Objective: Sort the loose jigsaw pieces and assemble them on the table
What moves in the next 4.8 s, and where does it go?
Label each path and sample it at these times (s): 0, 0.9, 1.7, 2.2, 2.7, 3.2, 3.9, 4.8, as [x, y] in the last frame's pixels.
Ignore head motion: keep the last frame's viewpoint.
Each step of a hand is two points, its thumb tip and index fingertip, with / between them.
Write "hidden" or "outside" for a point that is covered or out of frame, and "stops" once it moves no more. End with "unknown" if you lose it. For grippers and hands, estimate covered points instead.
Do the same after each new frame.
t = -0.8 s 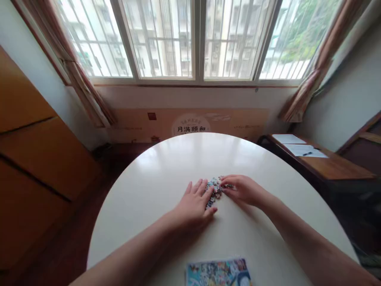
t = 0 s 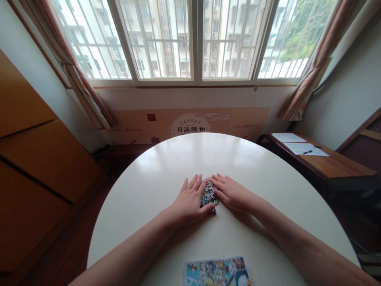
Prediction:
pile of jigsaw pieces: [209, 194] [207, 196] [213, 194] [215, 198] [212, 195] [218, 191] [216, 196] [217, 197]
left hand: [215, 206]/[207, 180] [204, 193]/[199, 177] [208, 198]/[199, 175] [213, 198]/[213, 180] [199, 186]/[199, 173] [215, 203]/[213, 185] [208, 190]/[203, 173] [210, 188]/[206, 176]
right hand: [214, 193]/[209, 180] [218, 199]/[212, 187] [221, 181]/[219, 171] [221, 197]/[216, 181] [210, 212]/[207, 191] [221, 179]/[219, 165] [227, 176]/[222, 162] [215, 179]/[209, 176]

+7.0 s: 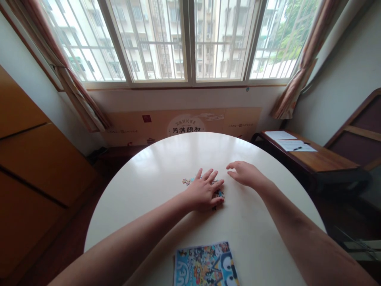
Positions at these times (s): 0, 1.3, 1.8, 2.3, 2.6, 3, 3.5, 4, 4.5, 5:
pile of jigsaw pieces: [214, 191] [203, 180] [203, 181] [202, 183] [197, 182] [188, 182] [192, 180] [183, 180] [166, 180] [146, 177]
left hand: [225, 200]/[224, 181] [225, 198]/[222, 178] [188, 165]/[185, 158] [167, 161]/[168, 155] [159, 158]/[162, 153] [154, 157]/[159, 154] [188, 179]/[186, 170] [158, 158]/[162, 156] [114, 158]/[125, 156] [105, 162]/[118, 159]
right hand: [229, 172]/[226, 169] [228, 175]/[224, 171] [234, 200]/[225, 170] [209, 196]/[206, 169] [198, 200]/[195, 171] [187, 192]/[183, 172] [194, 193]/[196, 168] [183, 193]/[182, 169] [168, 190]/[165, 173] [144, 185]/[146, 170]

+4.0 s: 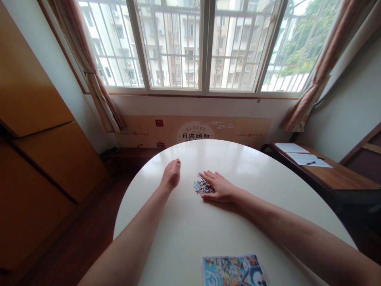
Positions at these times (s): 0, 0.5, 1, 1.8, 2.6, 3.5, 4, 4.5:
pile of jigsaw pieces: [203, 185] [186, 184] [167, 179] [166, 172] stops
Bluey picture sheet: [233, 273] [233, 273] [233, 273] [233, 273] outside [201, 229] [177, 223] [145, 211]
left hand: [178, 161]/[180, 160] [138, 158]/[146, 157] [129, 161]/[138, 159] [207, 179]/[206, 183] outside/[256, 254] [214, 282]/[221, 274] [170, 244]/[180, 245] [136, 229]/[143, 226]
right hand: [202, 198]/[199, 174] [186, 194]/[182, 176] [164, 186]/[165, 172] [238, 163]/[232, 160] [255, 165]/[250, 165] [251, 168]/[247, 167] stops

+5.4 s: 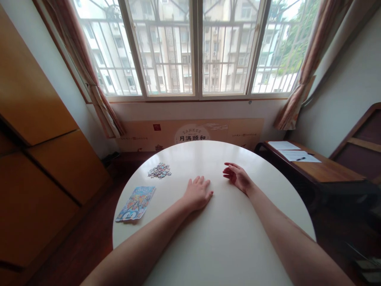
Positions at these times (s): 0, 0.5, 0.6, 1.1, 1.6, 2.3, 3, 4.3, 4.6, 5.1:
left hand: [213, 192]/[210, 182] [211, 191]/[208, 178] [211, 190]/[208, 178] [211, 191]/[208, 180] [211, 191]/[208, 180] [211, 192]/[208, 181] [209, 196]/[209, 199] [202, 186]/[200, 193] [159, 179]/[156, 174] [145, 196]/[141, 187]
right hand: [229, 166]/[226, 164] [229, 165]/[227, 163] [229, 165]/[227, 163] [229, 165]/[227, 163] [228, 165]/[227, 163] [228, 168]/[226, 164] [223, 178]/[219, 174] stops

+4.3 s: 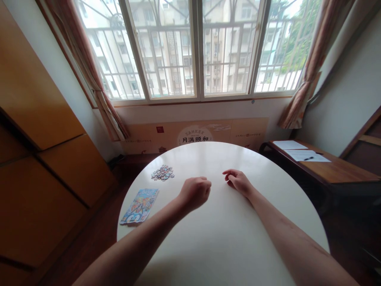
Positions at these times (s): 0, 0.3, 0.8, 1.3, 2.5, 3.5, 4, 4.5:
pile of jigsaw pieces: [163, 173] [163, 173] [163, 173] [163, 173] [163, 173] [168, 174] [193, 182] [215, 198]
Bluey picture sheet: [140, 206] [140, 206] [142, 206] [162, 215] [217, 256] [216, 256] [216, 256] [219, 264]
left hand: [205, 187]/[203, 195] [163, 180]/[160, 176] [149, 197]/[144, 188] [167, 204]/[162, 196] [215, 250]/[207, 232] [171, 171]/[171, 166] [196, 184]/[197, 174] [220, 197]/[219, 188]
right hand: [228, 178]/[223, 174] [228, 178]/[223, 175] [228, 177]/[223, 175] [228, 177]/[224, 174] [228, 177]/[224, 175] [227, 177]/[223, 176] [227, 179]/[223, 178] [230, 242]/[217, 238]

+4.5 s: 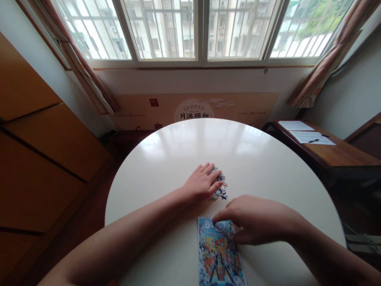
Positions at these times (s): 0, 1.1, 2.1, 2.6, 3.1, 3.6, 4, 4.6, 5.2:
pile of jigsaw pieces: [217, 184] [221, 186] [212, 191] stops
Bluey picture sheet: [220, 251] [214, 240] stops
small pale jigsaw piece: hidden hidden hidden [220, 166] [215, 167] [195, 162] [194, 160] [191, 156] [188, 153]
left hand: [223, 184]/[221, 172] [227, 193]/[227, 175] [205, 168]/[209, 169] [207, 172]/[209, 172] [210, 172]/[214, 167] [195, 161]/[196, 165] [193, 161]/[197, 162] [191, 160]/[193, 158] [198, 182]/[200, 184]
right hand: [236, 237]/[221, 231] [230, 173]/[226, 175] [227, 176]/[216, 173] [227, 170]/[221, 170] [225, 164]/[218, 166] [225, 164]/[217, 168] stops

